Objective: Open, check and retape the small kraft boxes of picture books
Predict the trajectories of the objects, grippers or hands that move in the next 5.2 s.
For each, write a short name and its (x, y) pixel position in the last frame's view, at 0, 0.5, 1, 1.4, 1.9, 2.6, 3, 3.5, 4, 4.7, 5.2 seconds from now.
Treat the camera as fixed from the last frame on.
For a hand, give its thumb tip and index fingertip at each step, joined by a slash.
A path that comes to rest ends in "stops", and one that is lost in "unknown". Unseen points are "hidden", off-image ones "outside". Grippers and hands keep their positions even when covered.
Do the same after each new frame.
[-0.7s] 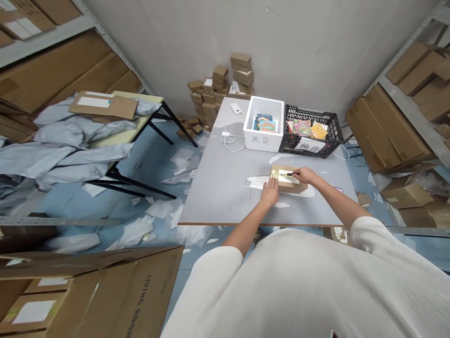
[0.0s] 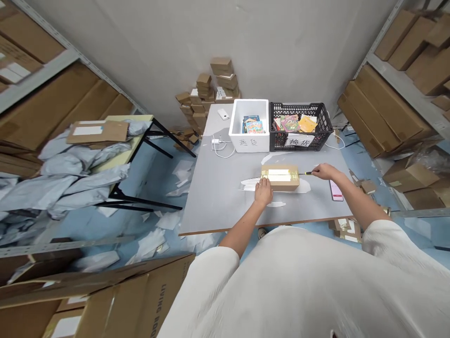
left hand: (270, 190)/(269, 178) (284, 187)/(286, 177) (284, 186)/(286, 177) (283, 187)/(286, 177) (285, 187)/(286, 177) (285, 187)/(287, 177) (286, 187)/(287, 177) (286, 179)/(286, 168) (282, 176)/(285, 166) (284, 174)/(286, 167) (284, 179)/(284, 168)
right hand: (310, 175)/(312, 175) (311, 179)/(310, 184) (306, 180)/(304, 181) (305, 176)/(303, 176) (308, 181)/(309, 186) (306, 181)/(305, 185) (307, 183)/(305, 186) (312, 182)/(312, 184) (308, 184)/(306, 179) (307, 183)/(304, 178) (306, 176)/(305, 173)

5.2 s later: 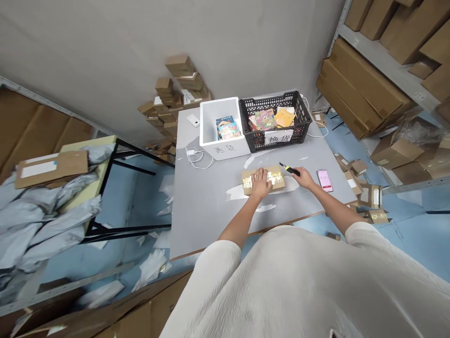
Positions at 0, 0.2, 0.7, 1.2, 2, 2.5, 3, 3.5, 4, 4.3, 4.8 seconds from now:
small kraft cardboard box: (263, 180) (263, 180) (263, 182) (255, 188) (250, 191) (255, 189) stops
black and yellow utility knife: (292, 170) (280, 167) (273, 172) (268, 193) (266, 193) (273, 190) (282, 188) (281, 187) (291, 194) (286, 193) (282, 194)
left hand: (269, 181)/(267, 169) (265, 190)/(263, 178) (261, 196)/(260, 186) (255, 192)/(249, 182) (265, 194)/(251, 180) (265, 201)/(268, 183) (266, 199)/(268, 186) (266, 200)/(268, 187) (267, 197)/(266, 181) (261, 187)/(262, 176) (263, 189)/(263, 178)
right hand: (291, 173)/(290, 169) (279, 171)/(279, 167) (272, 174)/(271, 172) (271, 191)/(272, 189) (271, 185)/(274, 185) (276, 182)/(278, 183) (286, 185)/(287, 183) (283, 184)/(284, 184) (287, 189)/(291, 190) (288, 186)/(289, 189) (288, 191)/(285, 186)

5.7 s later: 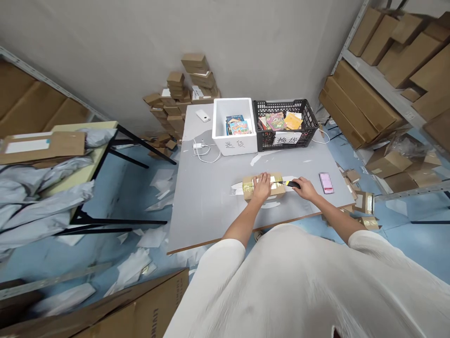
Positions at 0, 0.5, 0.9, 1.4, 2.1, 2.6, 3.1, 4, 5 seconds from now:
black and yellow utility knife: (292, 184) (296, 175) (297, 176) (297, 178) (300, 183) stops
left hand: (271, 182)/(271, 173) (269, 185)/(270, 174) (255, 190)/(253, 182) (254, 194)/(252, 186) (255, 193)/(239, 179) (254, 194)/(248, 182) (251, 201)/(254, 194) (250, 201)/(245, 186) (253, 202)/(250, 176)
right hand: (293, 187)/(291, 182) (297, 180)/(297, 176) (297, 182)/(299, 180) (295, 184)/(297, 181) (282, 184)/(281, 174) (277, 173)/(274, 170) (275, 181)/(273, 173) (272, 186)/(273, 172) (282, 177)/(279, 170)

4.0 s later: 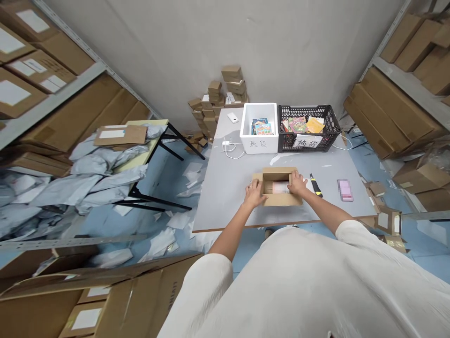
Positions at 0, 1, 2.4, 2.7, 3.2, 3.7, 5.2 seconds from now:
small kraft cardboard box: (277, 186) (283, 185) (282, 185) (282, 186) (280, 185) (277, 186) (276, 171)
white translucent wrapping sheet: (281, 187) (281, 187) hidden (285, 177) (318, 166) hidden (313, 181)
small pink picture book: (281, 187) (281, 187) hidden (285, 177) (322, 167) hidden (316, 182)
left hand: (266, 196)/(263, 181) (269, 198)/(268, 173) (269, 199)/(268, 174) (268, 198)/(269, 175) (266, 198)/(267, 175) (263, 198)/(266, 177) (263, 194)/(261, 172)
right hand: (288, 185)/(290, 172) (299, 178)/(296, 171) (281, 191)/(279, 193) (289, 171)/(288, 172) (328, 167)/(330, 170) unknown

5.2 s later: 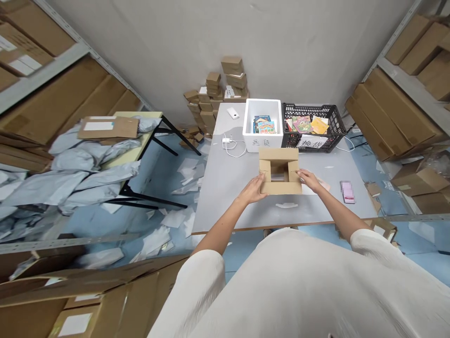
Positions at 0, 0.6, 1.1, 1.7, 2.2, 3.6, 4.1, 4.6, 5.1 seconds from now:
small kraft cardboard box: (280, 172) (258, 172) stops
white translucent wrapping sheet: (321, 184) (321, 184) (321, 184) (313, 181) (311, 176) (300, 183) (292, 183) stops
small pink picture book: (322, 185) (322, 185) (322, 185) (315, 183) (314, 178) (305, 192) (304, 194) (302, 194) (311, 191)
left hand: (268, 195)/(265, 173) (250, 191)/(247, 175) (277, 180)/(276, 169) (302, 196)/(303, 186) (301, 197)/(301, 190) (294, 196)/(286, 184) (295, 204)/(294, 197) (295, 210)/(296, 199) (295, 205)/(294, 198)
right hand: (296, 172)/(294, 172) (271, 172)/(270, 171) (297, 176)/(296, 177) (314, 192)/(314, 187) (319, 184)/(315, 183) (311, 193)/(307, 193) (308, 199)/(308, 192) (309, 198)/(311, 191) (321, 188)/(317, 189)

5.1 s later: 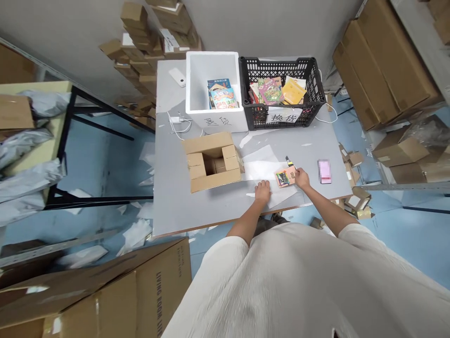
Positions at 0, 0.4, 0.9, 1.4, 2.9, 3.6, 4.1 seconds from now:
white translucent wrapping sheet: (266, 173) (264, 168) (273, 171) (267, 166) (220, 169) (222, 163) (216, 165)
small pink picture book: (286, 177) (286, 173) (286, 173) (287, 166) (280, 173) (280, 173) (276, 173)
left hand: (270, 192)/(269, 184) (267, 178)/(267, 176) (272, 175)/(273, 172) (261, 166)/(264, 163) (212, 168)/(216, 167) (214, 163)/(221, 159) (264, 168)/(271, 164)
right hand: (297, 172)/(293, 172) (297, 170)/(294, 169) (296, 169)/(292, 169) (298, 165)/(294, 165) (223, 168)/(217, 162) (234, 166)/(227, 165) (282, 169)/(276, 167)

